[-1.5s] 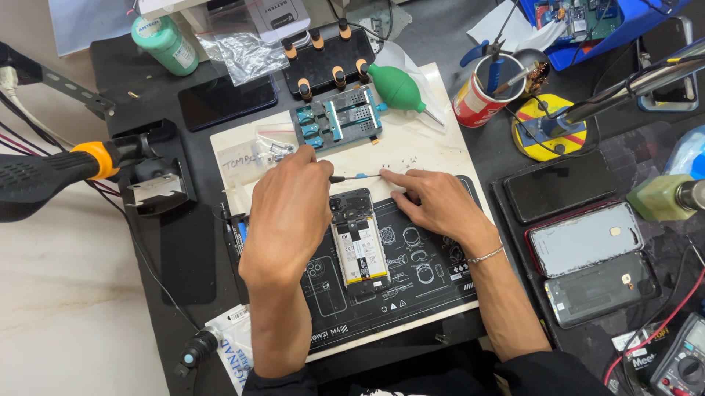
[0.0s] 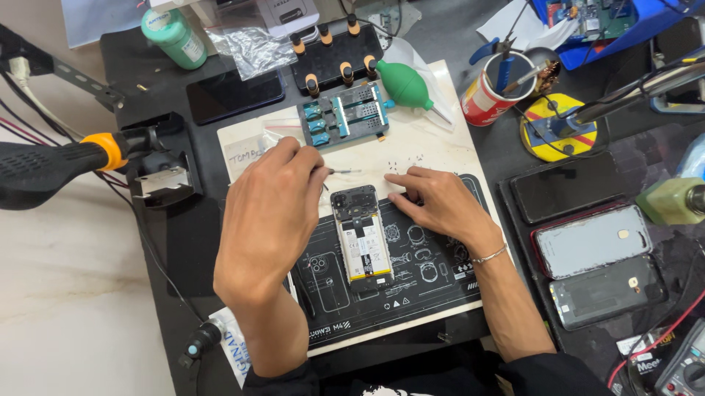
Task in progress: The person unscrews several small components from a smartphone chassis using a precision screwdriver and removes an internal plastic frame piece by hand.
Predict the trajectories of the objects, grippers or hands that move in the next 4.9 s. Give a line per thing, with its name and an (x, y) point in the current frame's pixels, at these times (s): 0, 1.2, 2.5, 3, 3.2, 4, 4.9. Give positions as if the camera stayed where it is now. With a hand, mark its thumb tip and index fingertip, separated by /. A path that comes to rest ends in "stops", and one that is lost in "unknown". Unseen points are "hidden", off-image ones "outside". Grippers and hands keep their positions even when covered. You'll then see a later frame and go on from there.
precision screwdriver with blue band: (332, 172) (351, 183) hidden hidden hidden hidden hidden
left hand: (324, 172)/(315, 171) (345, 172)/(334, 172) (376, 176)/(383, 156) (374, 171)/(373, 157) (375, 170)/(368, 157) (396, 168)/(383, 159) (393, 167)/(390, 152)
right hand: (394, 197)/(386, 179) (379, 226)/(373, 202) (383, 232)/(377, 206) (383, 232)/(376, 205) (381, 232)/(376, 205) (383, 232)/(381, 209) (383, 233)/(382, 208)

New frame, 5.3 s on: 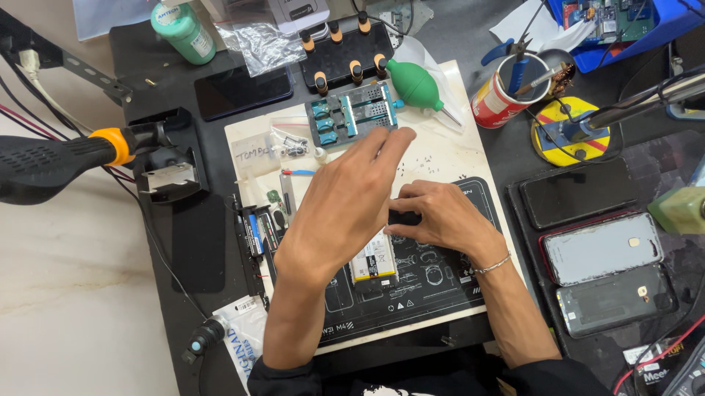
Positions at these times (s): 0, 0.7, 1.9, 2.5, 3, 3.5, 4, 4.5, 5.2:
left hand: (376, 181)/(398, 145) (382, 178)/(384, 161) (364, 192)/(378, 168) (387, 176)/(378, 173) (373, 183)/(380, 163) (372, 185)/(388, 164) (382, 177)/(366, 171) (374, 186)/(354, 181) (363, 184)/(358, 173)

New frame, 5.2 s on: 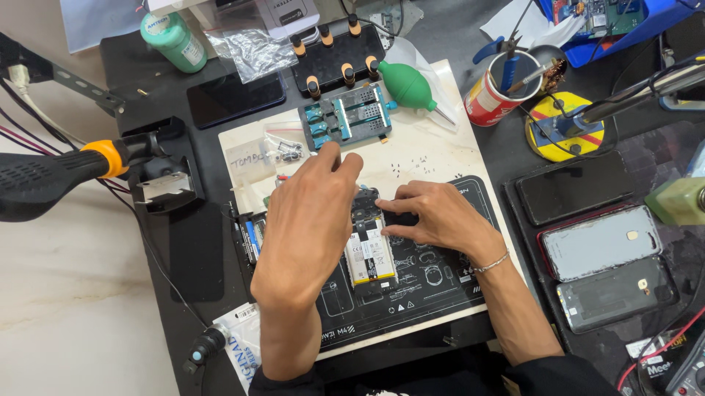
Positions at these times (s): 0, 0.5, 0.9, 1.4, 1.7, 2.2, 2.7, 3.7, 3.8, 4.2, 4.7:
left hand: (354, 188)/(348, 177) (349, 185)/(345, 176) (345, 175)/(328, 176) (343, 177)/(342, 176) (344, 176)/(343, 173) (345, 173)/(345, 171) (346, 170)/(343, 171) (336, 168)/(337, 164) stops
right hand: (384, 234)/(378, 203) (384, 233)/(379, 203) (384, 233)/(378, 203) (410, 193)/(408, 185) (409, 190)/(403, 178) (409, 192)/(397, 178) (405, 195)/(393, 180) (411, 189)/(401, 174) (412, 187)/(403, 172) (404, 199)/(393, 184) (403, 197)/(391, 181)

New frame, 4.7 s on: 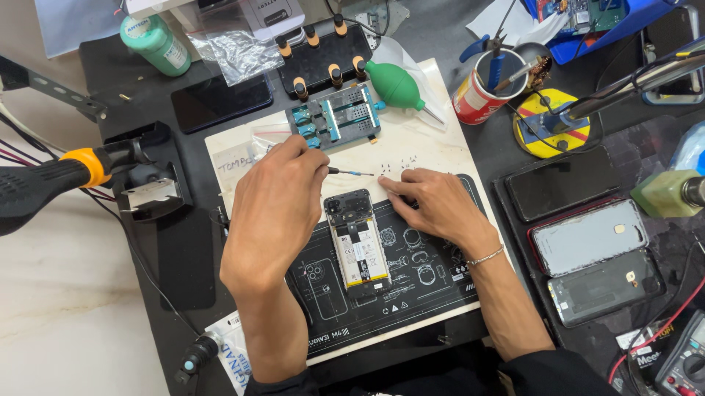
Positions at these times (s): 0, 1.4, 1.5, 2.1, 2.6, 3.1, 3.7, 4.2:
right hand: (394, 197)/(381, 181) (401, 187)/(395, 175) (411, 181)/(406, 173) (402, 189)/(392, 174) (404, 186)/(395, 173) (401, 190)/(390, 173) (389, 201)/(378, 180) (394, 194)/(386, 171)

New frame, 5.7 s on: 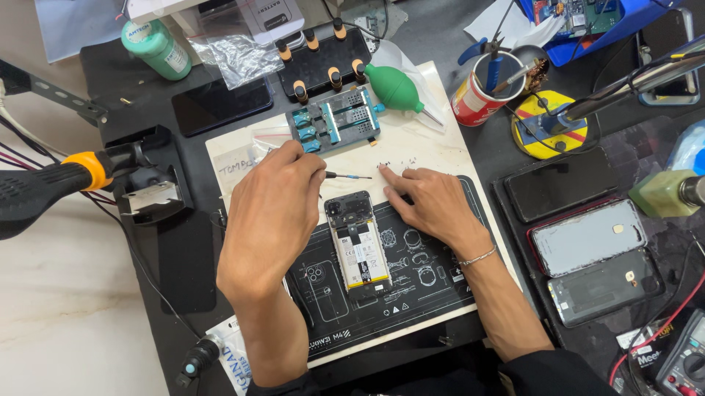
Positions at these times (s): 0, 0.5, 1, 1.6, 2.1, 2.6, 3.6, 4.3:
right hand: (388, 191)/(381, 168) (382, 192)/(378, 165) (387, 193)/(383, 173) (398, 185)/(395, 165) (397, 184)/(393, 162) (410, 176)/(403, 157) (420, 180)/(406, 171) (432, 171)/(417, 153)

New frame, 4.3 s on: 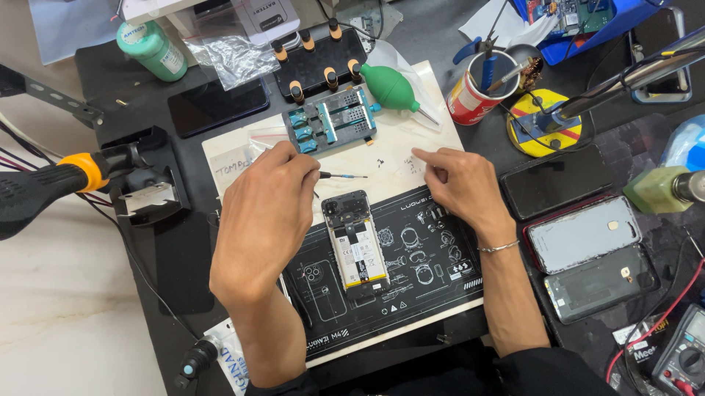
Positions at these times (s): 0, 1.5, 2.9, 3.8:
precision screwdriver with blue band: (326, 175) (325, 176) (324, 177) (294, 189)
left hand: (314, 172)/(315, 171) (313, 173)/(313, 172) (311, 175)/(312, 173) (280, 187)/(280, 183)
right hand: (430, 169)/(414, 151) (424, 168)/(428, 152) (403, 168)/(403, 157) (362, 221)/(360, 187)

